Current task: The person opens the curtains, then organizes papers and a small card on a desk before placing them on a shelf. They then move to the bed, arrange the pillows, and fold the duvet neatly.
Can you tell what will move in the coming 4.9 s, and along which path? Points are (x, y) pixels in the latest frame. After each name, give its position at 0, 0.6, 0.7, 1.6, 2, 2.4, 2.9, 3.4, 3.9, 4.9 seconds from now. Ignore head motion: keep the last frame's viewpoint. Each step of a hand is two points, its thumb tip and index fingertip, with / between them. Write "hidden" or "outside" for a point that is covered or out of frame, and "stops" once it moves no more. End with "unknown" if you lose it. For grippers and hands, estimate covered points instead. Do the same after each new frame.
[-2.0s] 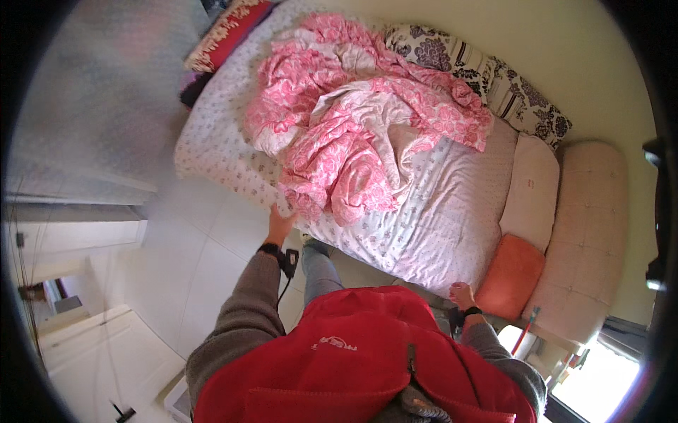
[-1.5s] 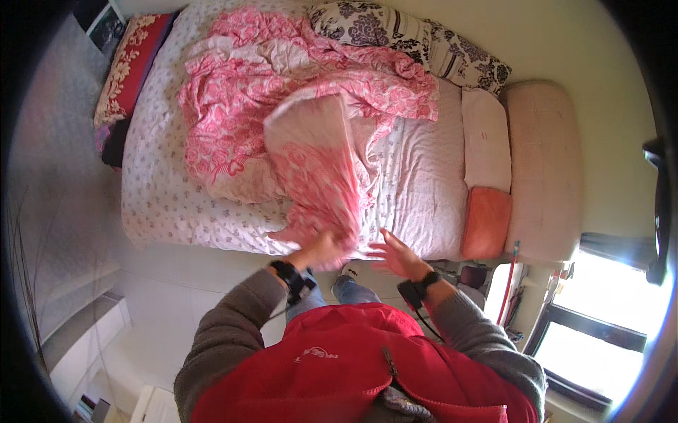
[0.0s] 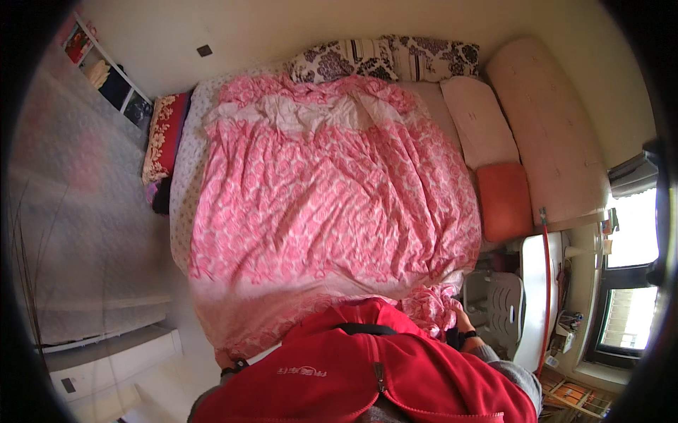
pink floral duvet: (328, 201) (303, 10) (305, 4) (302, 222) (306, 246) (302, 253) (308, 232) (317, 246) (419, 266) (449, 272)

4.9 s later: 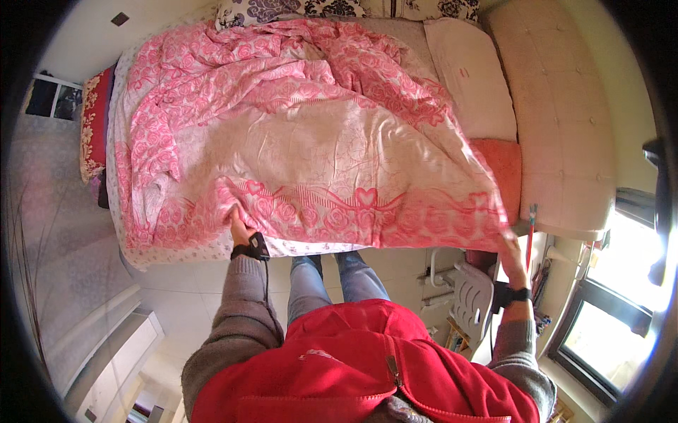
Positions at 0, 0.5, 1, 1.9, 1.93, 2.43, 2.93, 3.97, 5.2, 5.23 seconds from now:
pink floral duvet: (302, 143) (273, 139) (261, 130) (256, 133) (254, 134) (289, 128) (258, 139) (237, 126) (248, 123) (249, 122)
left hand: (235, 208)/(242, 202) (176, 259)/(182, 249) (158, 244)/(166, 233) (153, 234)/(163, 225) (153, 233)/(163, 225) (172, 220)/(175, 215) (176, 202)/(180, 206) (211, 189)/(219, 178) (288, 177)/(283, 149) (296, 176)/(291, 145)
right hand: (500, 235)/(495, 231) (377, 231)/(376, 252) (304, 236)/(308, 232) (327, 242)/(333, 245) (326, 243)/(330, 245) (582, 253)/(583, 242) (471, 281)/(467, 276) (335, 237)/(317, 212) (335, 248)/(334, 238) (342, 247)/(340, 238)

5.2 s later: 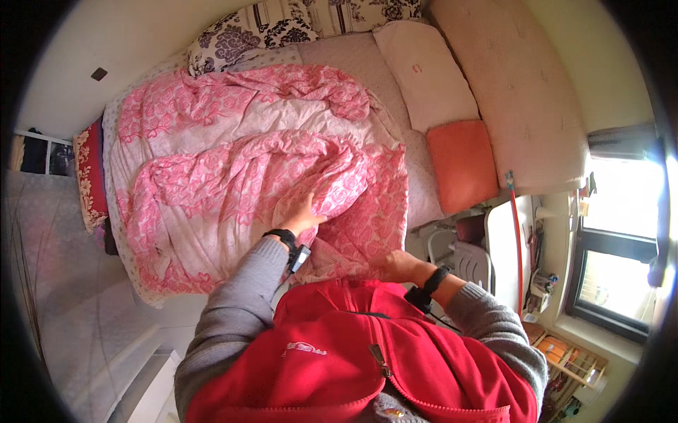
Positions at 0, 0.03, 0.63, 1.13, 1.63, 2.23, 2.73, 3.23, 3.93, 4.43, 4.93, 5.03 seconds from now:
pink floral duvet: (265, 174) (266, 172) (284, 144) (276, 137) (275, 138) (280, 137) (241, 158) (183, 223) (199, 232) (267, 244) (290, 250) (291, 252)
left hand: (317, 220)/(306, 196) (324, 218)/(313, 190) (294, 210)/(298, 200) (311, 187)/(296, 155) (128, 274)/(128, 273) (269, 207)/(272, 198) (316, 181)/(320, 165) (295, 228)/(294, 216) (290, 232)/(293, 218) (313, 276)/(312, 257) (216, 251)/(221, 246) (196, 204)/(202, 195)
right hand: (379, 278)/(376, 270) (384, 275)/(381, 268) (360, 176)/(344, 180) (339, 193)/(334, 168) (360, 116)/(368, 107) (357, 161)/(358, 151) (342, 109)/(342, 106) (294, 227)/(299, 217) (405, 262)/(397, 254) (542, 264)/(543, 248) (519, 274)/(520, 266) (513, 278)/(515, 273)

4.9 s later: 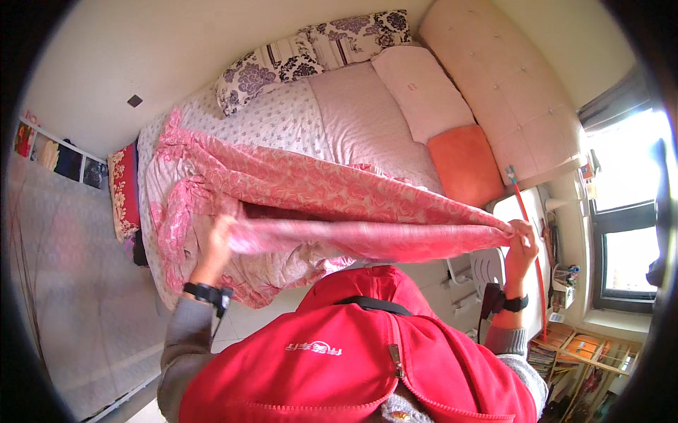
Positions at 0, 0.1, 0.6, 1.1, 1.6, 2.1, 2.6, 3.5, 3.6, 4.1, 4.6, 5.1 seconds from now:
pink floral duvet: (297, 217) (296, 215) (333, 221) (286, 229) (257, 225) (179, 111) (310, 220) (210, 239) (207, 236) (196, 223) (215, 233) (209, 222)
left hand: (239, 233)/(244, 229) (226, 192)/(231, 185) (314, 210)/(309, 208) (251, 255)/(249, 250) (209, 253)/(204, 236) (57, 151)/(49, 141) (257, 297)/(259, 290) (261, 278)/(256, 270) (253, 273)/(252, 267) (165, 237)/(166, 229) (183, 306)/(182, 299) (160, 282)/(160, 279)
right hand: (511, 235)/(510, 226) (507, 240)/(506, 233) (551, 282)/(552, 281) (540, 261)/(540, 254) (417, 174)/(419, 178) unknown

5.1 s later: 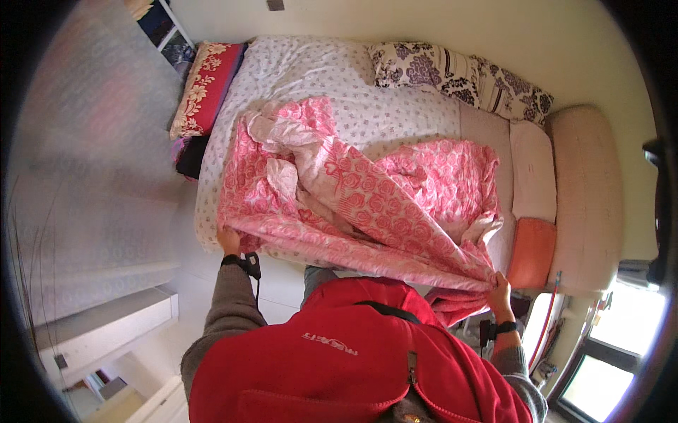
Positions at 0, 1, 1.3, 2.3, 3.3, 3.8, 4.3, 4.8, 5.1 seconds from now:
pink floral duvet: (355, 201) (354, 201) (387, 210) (320, 198) (288, 196) (302, 194) (328, 212) outside (311, 58)
left hand: (226, 221)/(225, 217) (325, 199)/(338, 187) (380, 244)/(378, 243) (264, 236)/(259, 226) (216, 216)/(223, 218) (205, 193)/(211, 193) (191, 242)/(189, 238) unknown
right hand: (492, 281)/(493, 281) (418, 299)/(411, 288) (425, 328)/(420, 315) (412, 280)/(411, 272) (421, 289)/(425, 285) (452, 299)/(452, 300) (458, 294)/(458, 295) unknown

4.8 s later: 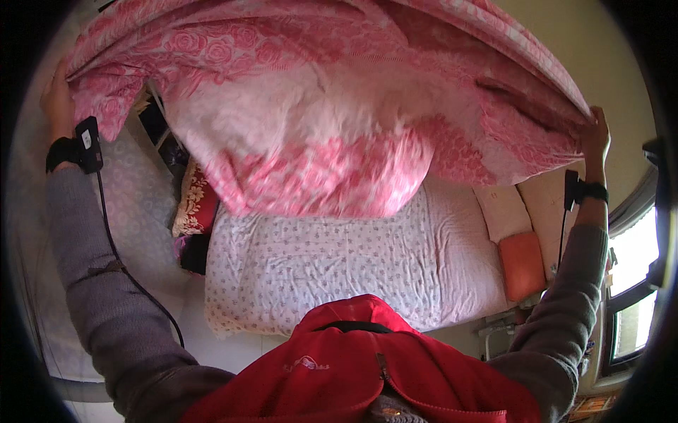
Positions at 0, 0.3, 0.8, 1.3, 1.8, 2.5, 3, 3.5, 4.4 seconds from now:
pink floral duvet: (323, 100) (332, 143) (351, 237) (395, 237) (419, 236) (449, 222) (446, 235) (436, 234) (408, 238)
left hand: (67, 64)/(70, 61) (74, 158)/(77, 152) (192, 301)/(191, 304) (423, 300)/(429, 276) (468, 289)/(472, 279) (488, 297)/(483, 291) (500, 301)/(498, 302) (488, 301)/(485, 302) (473, 290)/(467, 291)
right hand: (580, 120)/(585, 112) (568, 186)/(567, 179) (515, 282)/(518, 281) (542, 261)/(542, 261) (480, 275)/(481, 272) (473, 224)/(470, 230) (501, 269)/(499, 267) (491, 266)/(481, 274) (488, 264)/(483, 255)

